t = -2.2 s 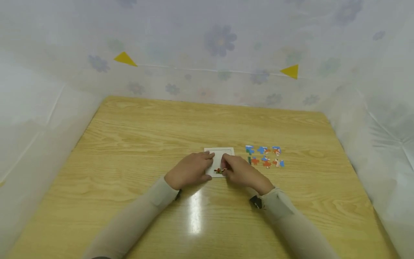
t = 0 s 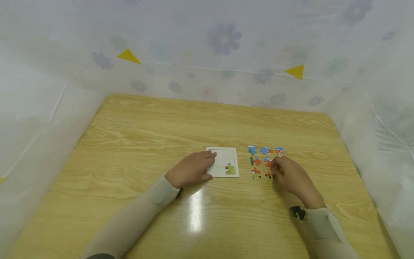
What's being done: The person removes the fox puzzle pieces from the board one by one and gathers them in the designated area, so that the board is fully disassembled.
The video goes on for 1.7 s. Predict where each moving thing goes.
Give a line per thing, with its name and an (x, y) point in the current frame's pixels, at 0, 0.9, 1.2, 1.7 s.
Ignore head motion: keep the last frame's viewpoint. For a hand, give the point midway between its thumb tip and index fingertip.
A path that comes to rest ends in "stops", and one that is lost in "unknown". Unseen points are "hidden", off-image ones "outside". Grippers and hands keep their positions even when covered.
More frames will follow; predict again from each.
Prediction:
right hand: (272, 170) (229, 168) (230, 169) (232, 165)

